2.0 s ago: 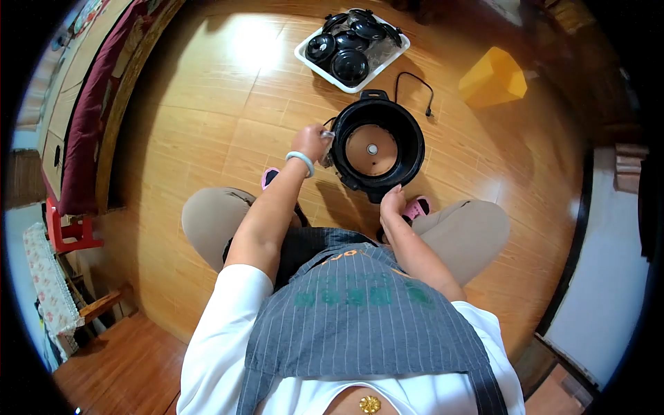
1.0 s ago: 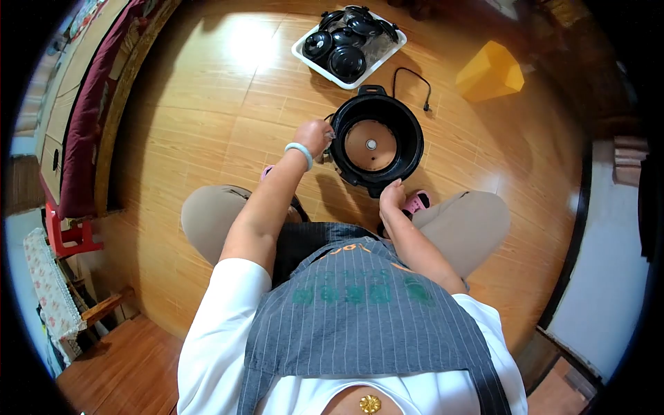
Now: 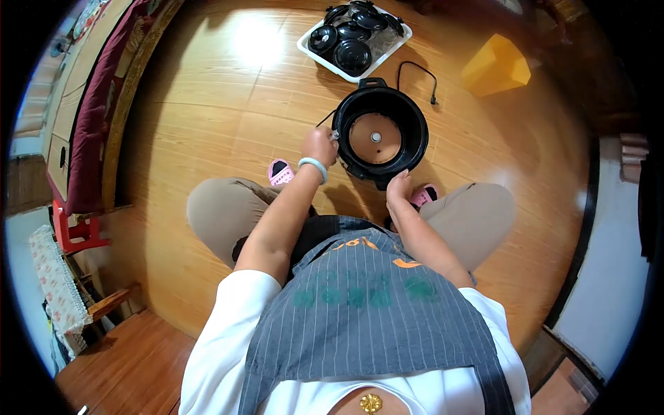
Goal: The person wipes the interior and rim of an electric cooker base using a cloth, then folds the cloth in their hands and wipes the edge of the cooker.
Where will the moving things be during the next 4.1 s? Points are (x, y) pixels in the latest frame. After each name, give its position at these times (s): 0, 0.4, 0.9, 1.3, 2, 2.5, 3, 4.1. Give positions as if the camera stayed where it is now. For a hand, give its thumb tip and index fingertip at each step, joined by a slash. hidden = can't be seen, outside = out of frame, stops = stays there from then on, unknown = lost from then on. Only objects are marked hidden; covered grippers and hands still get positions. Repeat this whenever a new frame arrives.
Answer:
grey-white cloth: (334, 137) (341, 154) (345, 169) (331, 177) (326, 176) (308, 175) (315, 172) (316, 164)
left hand: (332, 140)/(332, 137) (339, 154)/(337, 150) (343, 164)/(344, 161) (310, 155)/(317, 162) (298, 150)/(303, 159) (285, 150)/(290, 157) (288, 155)/(302, 142) (307, 145)/(311, 144)
right hand: (405, 168)/(399, 178) (405, 168)/(398, 178) (405, 165)/(398, 175) (408, 167)/(400, 176) (364, 157)/(365, 156) (326, 181)/(327, 175) (328, 166)/(327, 171) (329, 176)/(331, 160)

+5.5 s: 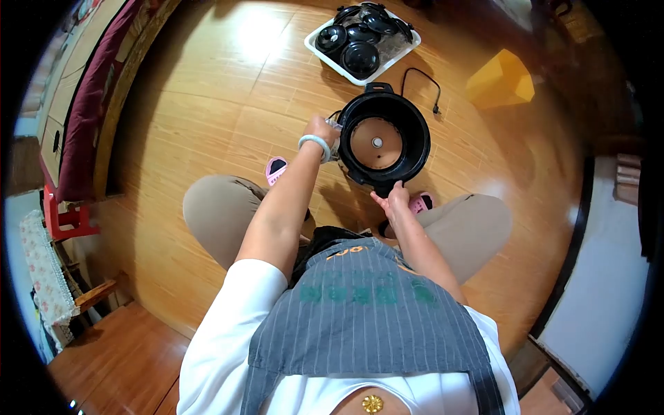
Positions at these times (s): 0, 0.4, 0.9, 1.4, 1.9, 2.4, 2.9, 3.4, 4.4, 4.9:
grey-white cloth: (334, 135) (333, 144) (340, 162) (331, 138) (338, 104) (338, 107) (337, 111) (340, 101) (336, 140) (340, 122)
left hand: (338, 132)/(328, 130) (336, 144)/(329, 142) (344, 158)/(339, 159) (333, 133)/(325, 132) (341, 110)/(333, 103) (341, 111)/(334, 107) (340, 114)/(331, 108) (345, 104)/(336, 99) (344, 132)/(337, 127) (347, 120)/(339, 116)
right hand: (400, 178)/(390, 183) (400, 177)/(393, 184) (398, 177)/(392, 183) (395, 179)/(388, 185) (393, 180)/(388, 186) (393, 180)/(388, 185) (393, 180)/(389, 186) (392, 180)/(391, 185) (414, 166)/(426, 176) (416, 172)/(428, 171)

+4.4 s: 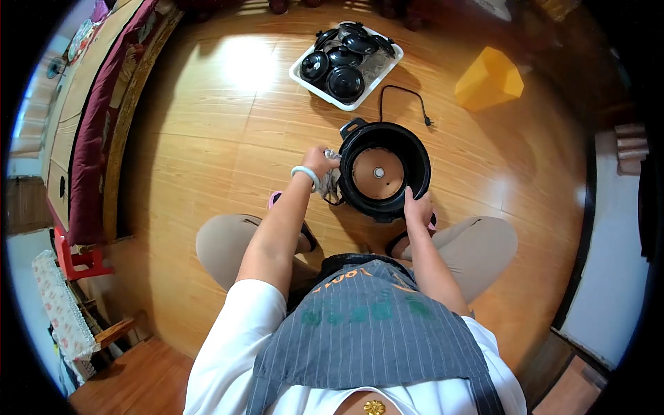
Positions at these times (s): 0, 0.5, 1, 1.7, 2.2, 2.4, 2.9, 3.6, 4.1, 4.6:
grey-white cloth: (331, 171) (333, 153) (342, 136) (340, 136) (338, 136) (338, 136) (338, 137) (343, 129) (305, 147) (297, 154)
left hand: (337, 163)/(330, 157) (338, 150)/(331, 146) (346, 140)/(340, 132) (343, 138)/(337, 127) (342, 138)/(340, 126) (344, 138)/(339, 126) (349, 131)/(340, 121) (347, 126)/(337, 123) (289, 129)/(293, 128) (253, 143)/(273, 136)

